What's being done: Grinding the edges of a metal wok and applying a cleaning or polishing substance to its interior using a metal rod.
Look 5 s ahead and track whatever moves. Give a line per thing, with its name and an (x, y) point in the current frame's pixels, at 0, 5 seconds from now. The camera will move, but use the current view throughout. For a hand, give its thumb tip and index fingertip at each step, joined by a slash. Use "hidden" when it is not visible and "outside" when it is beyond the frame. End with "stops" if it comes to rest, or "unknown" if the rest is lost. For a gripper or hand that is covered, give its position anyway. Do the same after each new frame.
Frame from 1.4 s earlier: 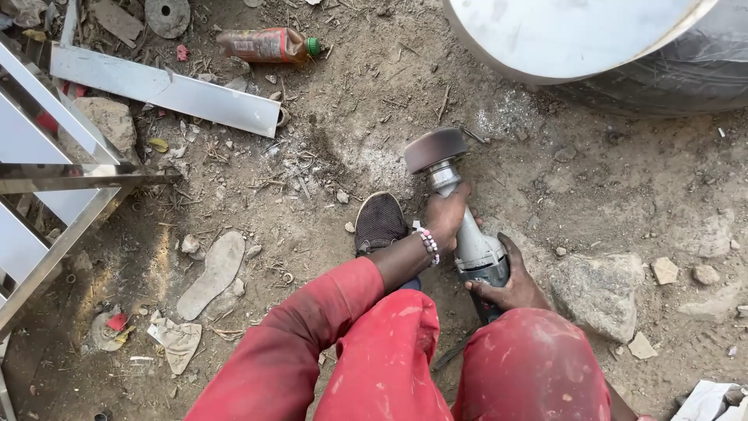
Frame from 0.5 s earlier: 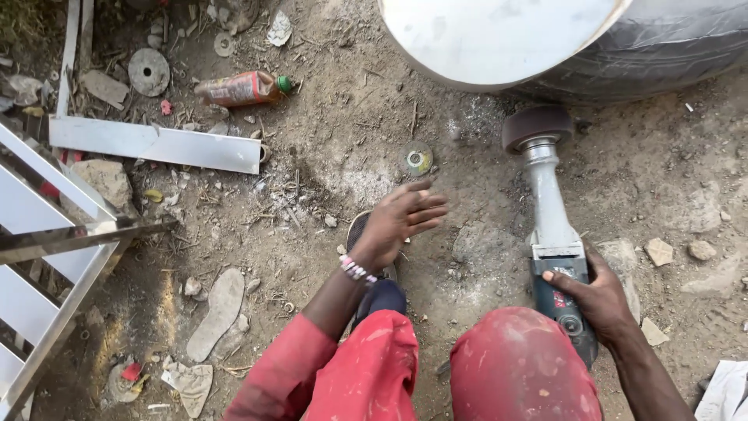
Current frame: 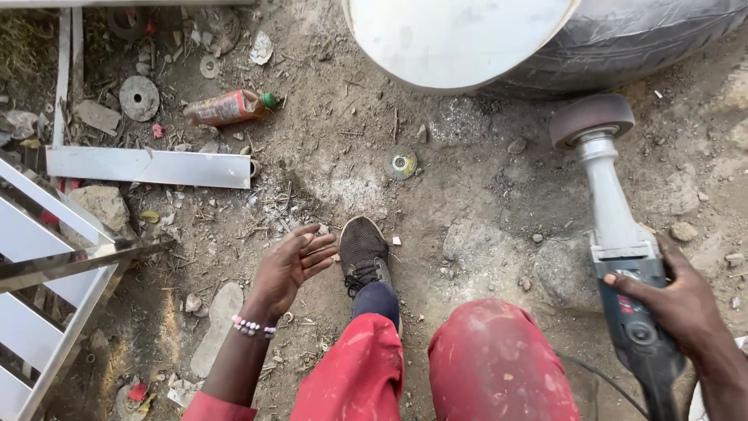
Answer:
angle grinder with abrasive wheel: (619, 240) (512, 93)
left hand: (306, 235)/(320, 228) (492, 209)/(458, 58)
right hand: (613, 277)/(666, 237) (593, 54)/(635, 30)

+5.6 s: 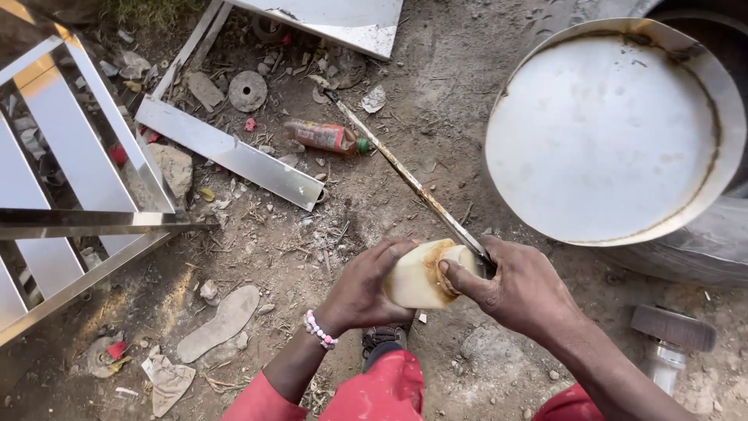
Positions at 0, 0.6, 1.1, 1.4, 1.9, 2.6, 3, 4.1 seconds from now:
cream plastic bottle: (421, 276) (394, 289) (413, 272) (412, 265) (396, 223) (393, 248) (373, 262) (374, 260)
round cream screw cap: (460, 265) (399, 259) (411, 220) (411, 212) (407, 183) (417, 210) (402, 237) (405, 237)
stained metal applicator rod: (406, 175) (430, 141) (387, 103) (397, 99) (337, 97) (391, 123) (387, 134) (397, 136)
left hand: (414, 307)/(420, 239) (389, 326)/(390, 239) (410, 313)/(415, 227) (416, 312)/(422, 232) (403, 258)/(380, 197) (412, 274)/(384, 221) (378, 297)/(375, 229) (381, 292)/(371, 234)
right hand: (440, 264)/(472, 256) (429, 174)/(422, 187) (413, 180)/(406, 182) (410, 176)/(404, 173) (422, 174)/(449, 180) (392, 217)/(431, 204) (403, 264)/(381, 213) (392, 251)/(398, 220)

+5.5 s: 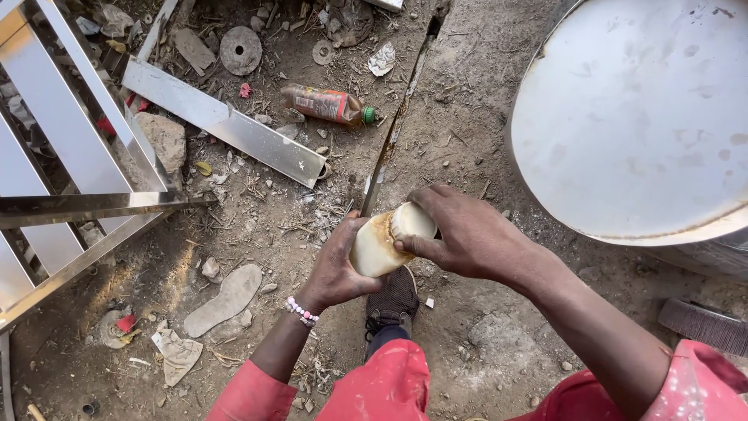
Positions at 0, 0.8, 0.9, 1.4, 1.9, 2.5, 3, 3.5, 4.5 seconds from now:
cream plastic bottle: (378, 247) (395, 256) (403, 261) (349, 214) (359, 194) (398, 203) (398, 166) (402, 149) (397, 151)
round cream screw cap: (413, 223) (428, 222) stops
stained metal applicator rod: (401, 113) (355, 94) (372, 97) (491, 80) (558, 238) (470, 232) (512, 218) (590, 230) (693, 120)
round shallow steel wok: (640, 113) (640, 113) (640, 113) (640, 113) (640, 113) (640, 113) (640, 113) (640, 113) (675, 87)
left hand: (384, 280)/(373, 219) (401, 296)/(387, 212) (404, 302)/(400, 213) (368, 240)/(335, 184) (380, 214)/(342, 161) (400, 225)/(376, 176) (408, 190)/(376, 140) (418, 169)/(388, 136) (509, 49)/(507, 105)
right hand: (397, 243)/(408, 199) (415, 188)/(390, 189) (418, 196)/(396, 193) (564, 175)/(566, 133) (700, 300)/(679, 265) (537, 289)/(512, 255) (602, 299)/(592, 249) (697, 351)/(690, 306) outside

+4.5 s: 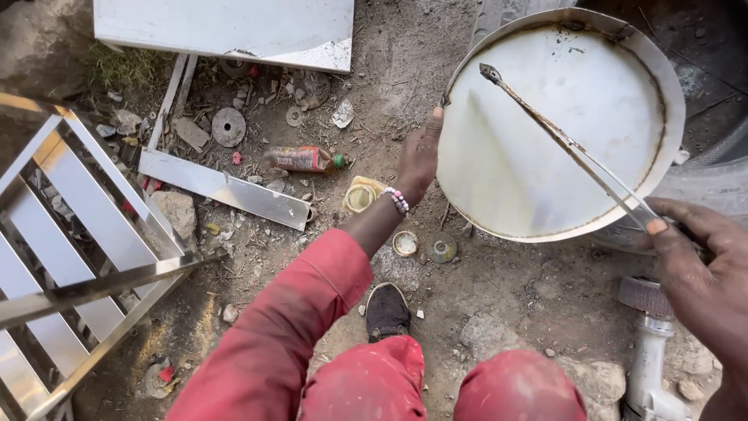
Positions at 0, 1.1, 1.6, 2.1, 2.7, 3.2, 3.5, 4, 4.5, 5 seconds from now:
stained metal applicator rod: (575, 149) hidden hidden (667, 260) (449, 125) (489, 45) (526, 25) (590, 60) (530, 42) (549, 23)
round shallow steel wok: (559, 125) outside outside (508, 28) (367, 115) (371, 146) (359, 124) (305, 88) (297, 92) (313, 113)
left hand: (436, 111)/(448, 148) outside (497, 88)/(483, 50) (254, 103)/(286, 137) (166, 193)/(228, 202) (172, 208)/(232, 211) (163, 198)/(221, 202) (119, 186)/(183, 192) (112, 193)/(179, 204) (110, 204)/(176, 217)

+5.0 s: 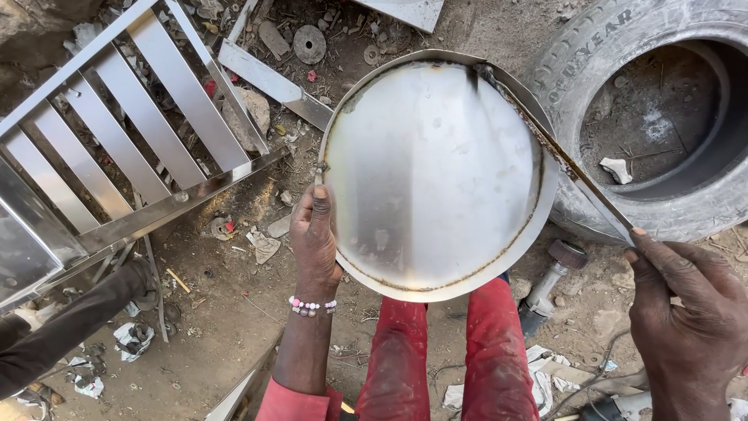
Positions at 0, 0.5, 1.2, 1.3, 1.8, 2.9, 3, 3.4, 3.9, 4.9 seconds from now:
stained metal applicator rod: (563, 158) (564, 168) (559, 187) (561, 197) (548, 198) (510, 210) (508, 215) (507, 225) (500, 217) (544, 171)
round shallow steel wok: (437, 175) (439, 179) (440, 175) (439, 173) (428, 166) (406, 122) (404, 116) (419, 113) (453, 123) (455, 141)
left hand: (322, 192)/(320, 178) (324, 193)/(326, 178) (333, 201)/(322, 175) (334, 202)/(321, 177) (331, 198)/(318, 173) (320, 179)/(291, 153) (320, 175)/(289, 149) (341, 178)/(306, 146) (381, 188)/(345, 145) (387, 203)/(354, 159)
right hand: (631, 246)/(645, 230) (632, 250)/(643, 232) (611, 288)/(614, 266) (605, 297)/(605, 276) (584, 291)/(585, 274) (534, 300)/(533, 281) (535, 304)/(533, 284) (561, 318)/(555, 294) (586, 242)/(564, 210) (625, 178)/(609, 167)

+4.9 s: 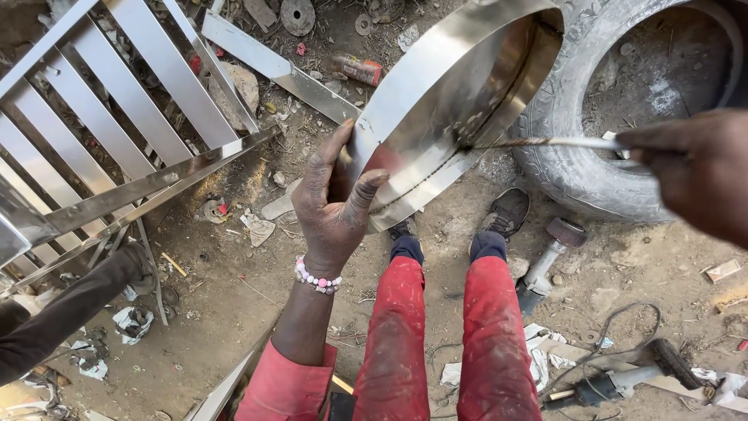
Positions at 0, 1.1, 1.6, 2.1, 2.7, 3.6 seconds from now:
stained metal applicator rod: (547, 143) (531, 152) (474, 236) (508, 183) (561, 145) (548, 112)
round shallow steel wok: (453, 108) (417, 119) (442, 108) (443, 119) (519, 38) (595, 43)
left hand: (381, 175)/(346, 129) (372, 172)/(334, 136) (381, 187)/(342, 145) (393, 194)/(352, 152) (454, 81)/(431, 31) (537, 26)/outside
right hand: (632, 148)/(615, 137) (606, 216)/(586, 175) (563, 264)/(545, 242) (593, 224)/(575, 203) (614, 188)/(612, 173) (585, 150)/(581, 132)

